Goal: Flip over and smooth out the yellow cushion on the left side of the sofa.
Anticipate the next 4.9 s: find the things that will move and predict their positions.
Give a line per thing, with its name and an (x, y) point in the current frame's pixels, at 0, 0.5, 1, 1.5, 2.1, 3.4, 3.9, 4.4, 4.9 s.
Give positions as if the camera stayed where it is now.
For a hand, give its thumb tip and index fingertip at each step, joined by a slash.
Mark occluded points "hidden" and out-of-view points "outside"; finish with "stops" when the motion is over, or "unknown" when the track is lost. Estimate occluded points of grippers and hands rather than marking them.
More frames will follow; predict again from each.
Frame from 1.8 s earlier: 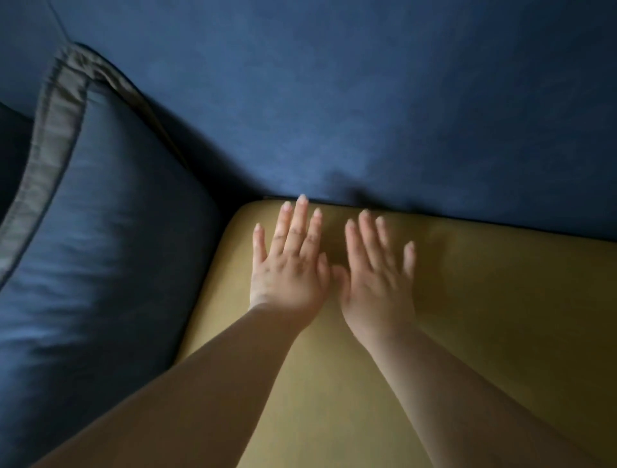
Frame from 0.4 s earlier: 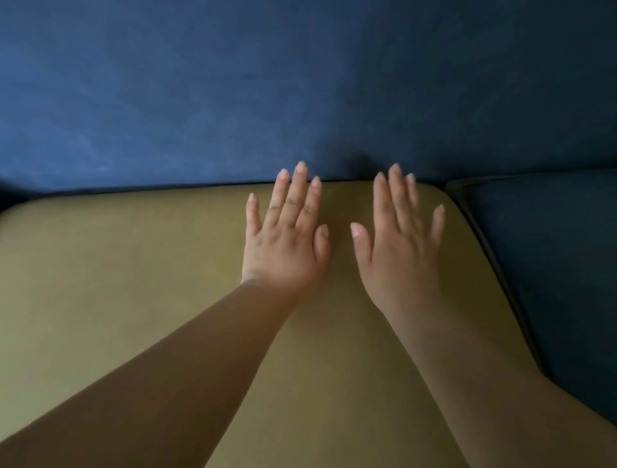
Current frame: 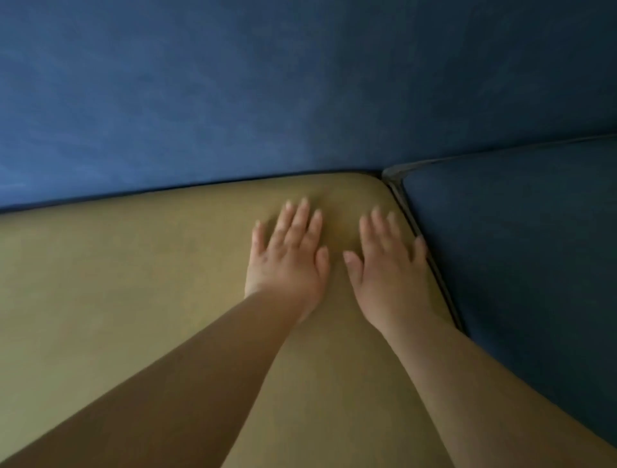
left hand: (323, 241)/(318, 197) (328, 253)/(320, 212) (331, 291)/(319, 237) (290, 339)/(283, 285) (180, 361)/(182, 304) outside outside outside outside
right hand: (351, 243)/(368, 203) (349, 250)/(364, 213) (351, 289)/(374, 234) (321, 336)/(336, 286) (210, 365)/(230, 310) outside outside outside outside

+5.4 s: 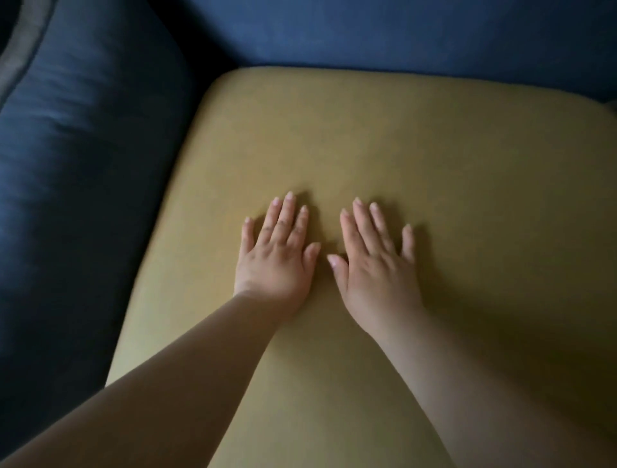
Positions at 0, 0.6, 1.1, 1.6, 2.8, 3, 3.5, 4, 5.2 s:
left hand: (312, 236)/(302, 199) (408, 261)/(397, 218) (522, 274)/(505, 220) outside outside/(615, 324) outside/(616, 317) (501, 363)/(471, 299) (417, 356)/(391, 293) (170, 363)/(160, 313)
right hand: (336, 254)/(349, 216) (432, 273)/(439, 233) (555, 273)/(582, 226) outside outside outside (531, 371)/(547, 316) (436, 360)/(452, 308) (209, 371)/(227, 317)

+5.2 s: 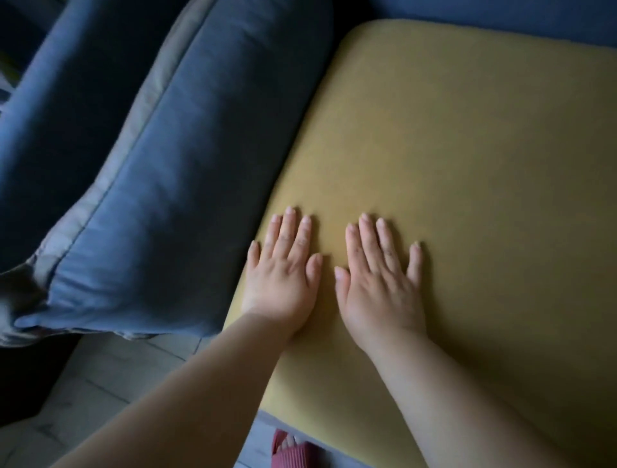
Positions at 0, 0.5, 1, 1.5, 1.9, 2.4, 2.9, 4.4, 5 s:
yellow seat cushion with white mesh underside: (472, 222) (472, 222) (472, 222) (472, 222) (472, 222) (472, 222) (472, 222) (504, 220) (512, 213)
left hand: (315, 251)/(304, 211) (313, 254)/(302, 216) (357, 338)/(340, 281) (500, 386)/(486, 322) outside/(607, 367) outside outside outside outside
right hand: (342, 269)/(357, 230) (340, 266)/(353, 228) (378, 346)/(396, 295) (537, 391)/(568, 330) outside outside outside outside outside

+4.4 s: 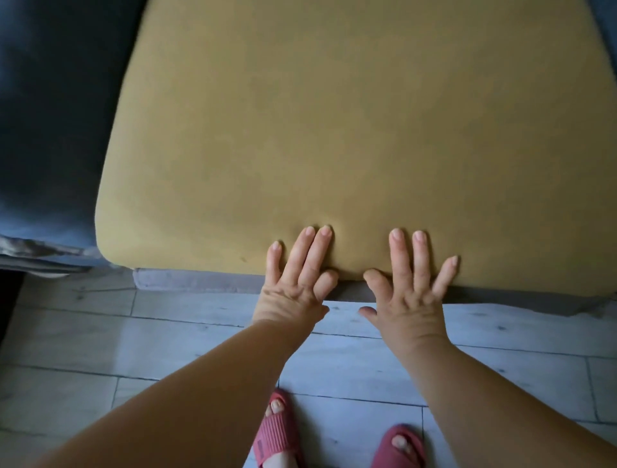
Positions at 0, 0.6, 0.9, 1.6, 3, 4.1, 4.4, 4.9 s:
yellow seat cushion with white mesh underside: (366, 97) (362, 77) (381, 48) outside outside hidden outside outside
left hand: (314, 310)/(320, 276) (322, 288)/(329, 297) (336, 205)/(342, 216) unknown
right hand: (372, 297)/(378, 276) (401, 293)/(397, 299) (477, 246)/(468, 237) unknown

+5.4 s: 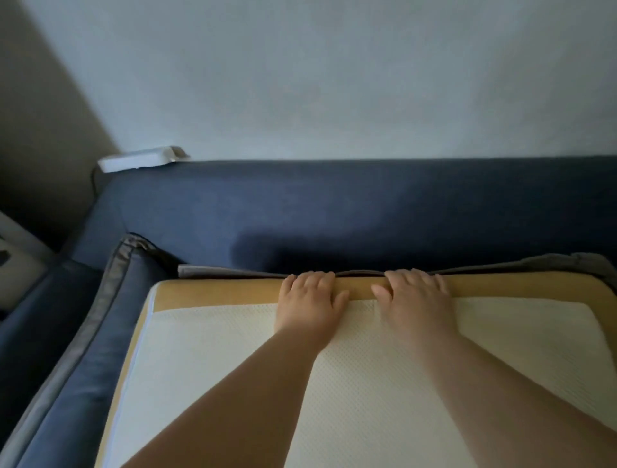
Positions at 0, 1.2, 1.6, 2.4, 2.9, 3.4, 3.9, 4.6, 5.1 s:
yellow seat cushion with white mesh underside: (371, 405) (355, 432) stops
left hand: (343, 286)/(335, 274) (240, 329)/(232, 308) (240, 328)/(232, 308) (340, 331)/(332, 308) (403, 321)/(394, 293) (434, 340)/(420, 315) (468, 385)/(451, 349) (434, 424)/(420, 382) (381, 406)/(367, 369)
right hand: (376, 284)/(384, 270) (250, 338)/(259, 318) (250, 333)/(257, 311) (349, 329)/(354, 307) (418, 321)/(430, 295) (441, 337)/(450, 315) (481, 384)/(490, 358) (453, 431)/(464, 395) (398, 417)/(407, 380)

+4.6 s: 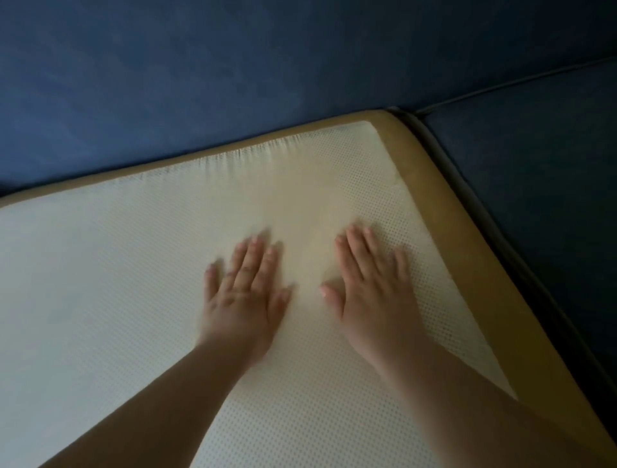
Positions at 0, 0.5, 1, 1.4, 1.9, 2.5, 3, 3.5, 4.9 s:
left hand: (289, 276)/(271, 228) (200, 275)/(185, 231) (62, 327)/(58, 282) outside outside outside outside/(5, 417) (177, 432)/(168, 365) (422, 385)/(393, 329)
right hand: (323, 277)/(343, 230) (232, 282)/(251, 230) (78, 332)/(108, 278) outside/(20, 324) (20, 383)/(44, 329) outside/(28, 400) (66, 453)/(78, 377) (207, 431)/(228, 362) (446, 386)/(443, 323)

